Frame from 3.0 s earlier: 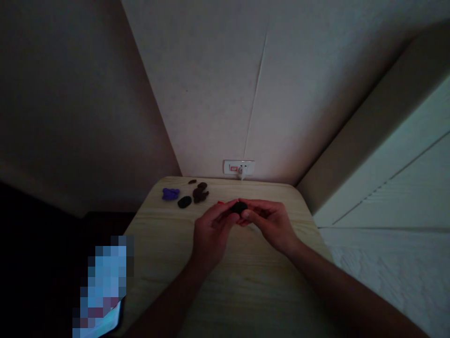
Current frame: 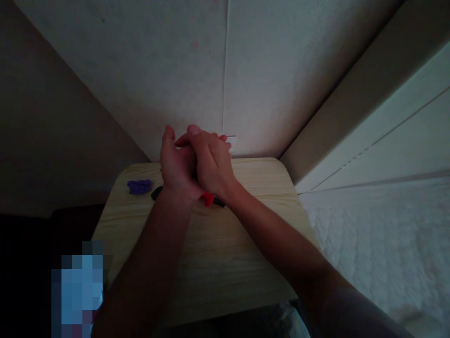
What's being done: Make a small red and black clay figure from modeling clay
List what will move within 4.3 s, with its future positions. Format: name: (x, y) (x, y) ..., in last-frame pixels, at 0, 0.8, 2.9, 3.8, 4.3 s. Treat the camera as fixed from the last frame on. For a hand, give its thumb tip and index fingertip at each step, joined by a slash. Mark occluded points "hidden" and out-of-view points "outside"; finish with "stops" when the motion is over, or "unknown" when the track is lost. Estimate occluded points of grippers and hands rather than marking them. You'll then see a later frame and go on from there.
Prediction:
black modeling clay piece: (195, 172) hidden (218, 174) (213, 167) (210, 163)
right hand: (191, 120)/(179, 150) (189, 126)/(193, 153) (216, 117)/(203, 155) (216, 122)/(205, 109) (232, 106)/(213, 109)

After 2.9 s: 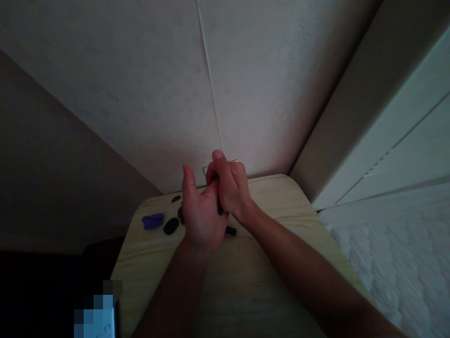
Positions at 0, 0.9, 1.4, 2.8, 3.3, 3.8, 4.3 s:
black modeling clay piece: (220, 207) (215, 199) (213, 195) (237, 234) (240, 250) (235, 240) (240, 250)
left hand: (186, 167)/(236, 162) (168, 170)/(218, 153) (180, 169)/(212, 158) (237, 239)/(230, 224) (236, 241)/(239, 239) (241, 242)/(241, 239) (237, 244)/(240, 245)
right hand: (210, 155)/(205, 188) (210, 160)/(200, 149) (223, 144)/(208, 147) (238, 240)/(240, 231) (237, 248)/(237, 243) (239, 241)/(241, 241) (238, 244)/(240, 246)

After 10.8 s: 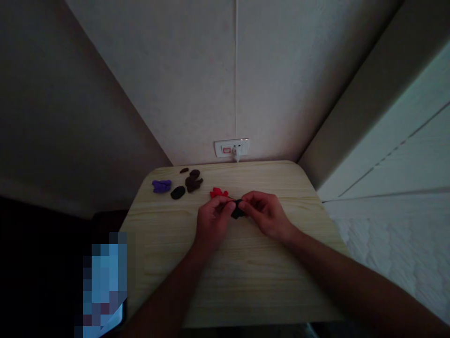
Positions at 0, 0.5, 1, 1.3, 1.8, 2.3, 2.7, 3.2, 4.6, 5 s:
black modeling clay piece: (238, 209) (238, 202) (238, 203) (236, 203) (236, 203) (233, 201) (240, 200) (237, 200) (240, 203) (238, 200)
right hand: (238, 206)/(240, 207) (237, 209)/(240, 209) (238, 207)/(243, 210) (237, 205)/(239, 208) (239, 204)/(240, 208) (235, 211)/(236, 215) (238, 205)/(239, 206) (237, 209)/(237, 208) stops

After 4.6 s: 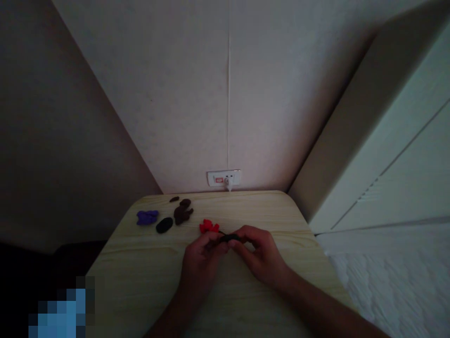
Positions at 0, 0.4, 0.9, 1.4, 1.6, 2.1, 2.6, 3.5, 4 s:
black modeling clay piece: (231, 238) (229, 234) (231, 235) (230, 233) (230, 237) (229, 233) (234, 236) (235, 249) (237, 252)
left hand: (230, 240)/(227, 241) (226, 238)/(227, 240) (229, 239)/(227, 236) (229, 239)/(226, 242) (228, 240)/(225, 242) (229, 240)/(225, 237) (228, 239)/(227, 238) (234, 244)/(233, 248) (234, 244)/(234, 246)

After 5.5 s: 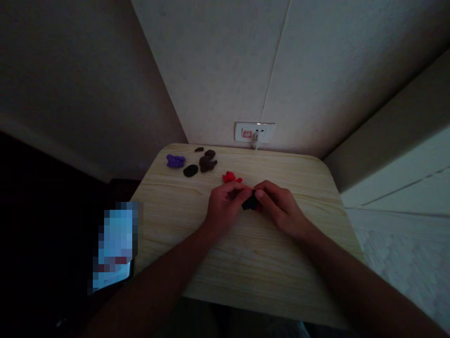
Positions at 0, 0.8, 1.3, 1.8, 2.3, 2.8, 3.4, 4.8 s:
black modeling clay piece: (250, 202) (254, 192) (253, 193) (256, 191) (257, 189) (256, 190) (254, 187) (249, 197)
left hand: (254, 189)/(252, 194) (256, 190)/(252, 190) (255, 192)/(251, 189) (256, 194)/(252, 192) (259, 194)/(257, 202) (259, 196)/(256, 210) (257, 193)/(254, 209) (256, 192)/(251, 203)
right hand: (255, 193)/(253, 201) (253, 194)/(257, 205) (251, 200)/(254, 208) (254, 199)/(253, 210) (254, 196)/(253, 216) (257, 192)/(258, 217) (257, 194)/(257, 215) (252, 200)/(249, 210)

